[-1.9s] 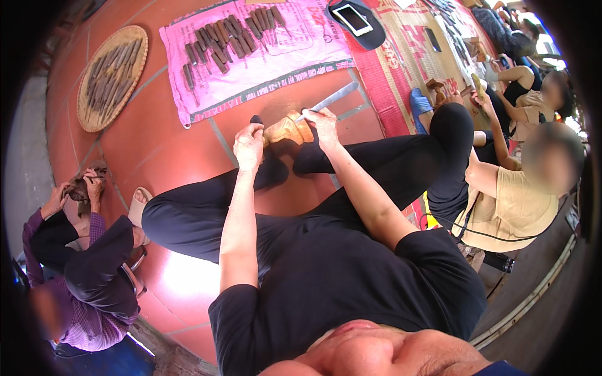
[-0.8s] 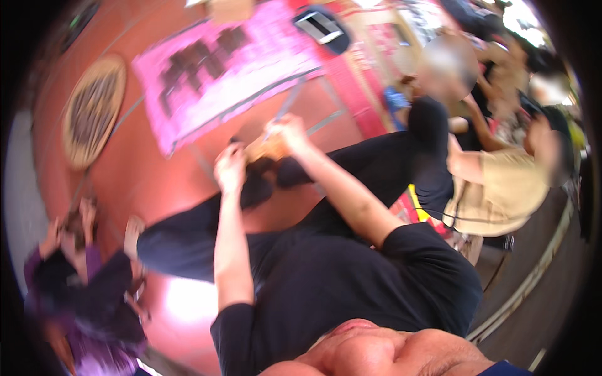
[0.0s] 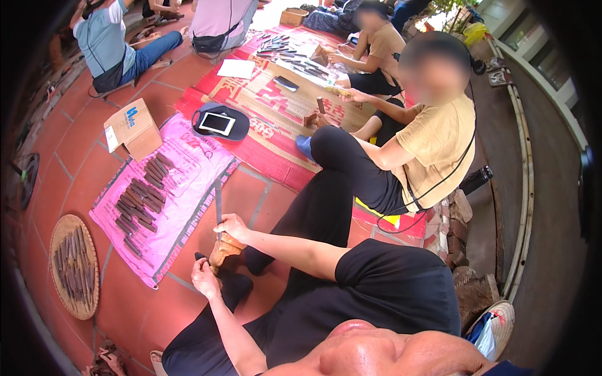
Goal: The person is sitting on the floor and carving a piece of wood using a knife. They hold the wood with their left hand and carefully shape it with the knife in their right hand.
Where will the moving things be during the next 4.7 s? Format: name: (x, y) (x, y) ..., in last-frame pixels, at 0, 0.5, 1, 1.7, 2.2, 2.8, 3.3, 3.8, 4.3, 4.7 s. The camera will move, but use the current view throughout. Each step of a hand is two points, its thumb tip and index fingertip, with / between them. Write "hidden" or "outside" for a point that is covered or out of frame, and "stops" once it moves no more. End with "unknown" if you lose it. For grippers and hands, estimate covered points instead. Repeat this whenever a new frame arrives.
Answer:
flat metal carving knife: (219, 207) (217, 210) (215, 211) (216, 210) (216, 211) (223, 204) (218, 208) (226, 209) (232, 204) (230, 206)

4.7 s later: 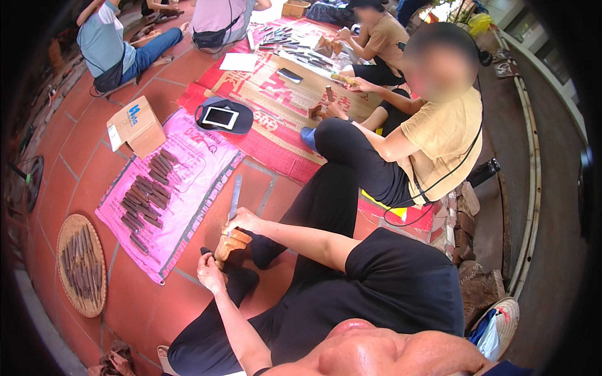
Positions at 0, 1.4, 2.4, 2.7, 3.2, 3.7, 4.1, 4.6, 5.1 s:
flat metal carving knife: (234, 200) (231, 198) (223, 200) (225, 197) (226, 199) (221, 205) (226, 202) (235, 197) (230, 206)

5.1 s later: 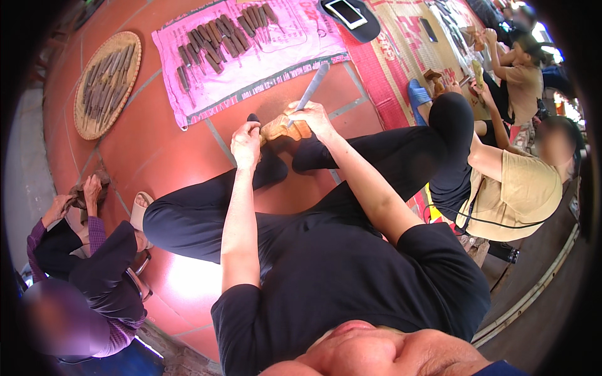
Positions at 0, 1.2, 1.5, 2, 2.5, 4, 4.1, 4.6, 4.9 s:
flat metal carving knife: (309, 92) (326, 97) (326, 99) (324, 100) (325, 101) (326, 104) (331, 101) (322, 100) (328, 100)
right hand: (294, 112)/(294, 108) (301, 115)/(302, 110) (304, 115)/(304, 111) (303, 118)/(302, 113) (303, 116)/(303, 112) (307, 118)/(307, 116) stops

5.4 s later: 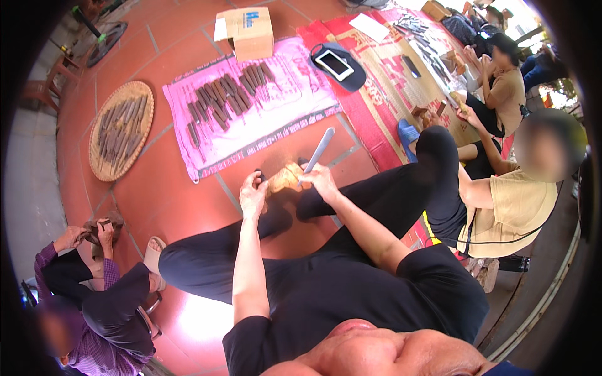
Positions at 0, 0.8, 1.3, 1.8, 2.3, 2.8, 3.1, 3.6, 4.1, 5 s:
flat metal carving knife: (318, 152) (318, 152) (316, 144) (318, 148) (312, 140) (302, 139) (303, 140) (310, 138) (318, 140) (328, 140)
light wooden carved figure: (285, 179) (285, 179) (278, 164) (281, 174) (277, 176) (277, 178) (278, 178) (279, 176) (279, 176) (288, 177)
left hand: (263, 184)/(258, 174) (260, 184)/(241, 179) (260, 182)/(235, 159) (272, 192)/(244, 170) (260, 187)/(237, 178) (262, 188)/(241, 179) (262, 188)/(241, 178) (262, 188)/(242, 177) (263, 187)/(243, 176) (269, 187)/(250, 167)
right hand: (302, 175)/(302, 169) (301, 173)/(300, 167) (297, 165)/(297, 159) (300, 167)/(300, 164) (292, 162)/(293, 157) (287, 159)/(287, 155) (287, 158)/(288, 153) (294, 155)/(295, 152) (300, 154)/(300, 153) (304, 156)/(305, 154)

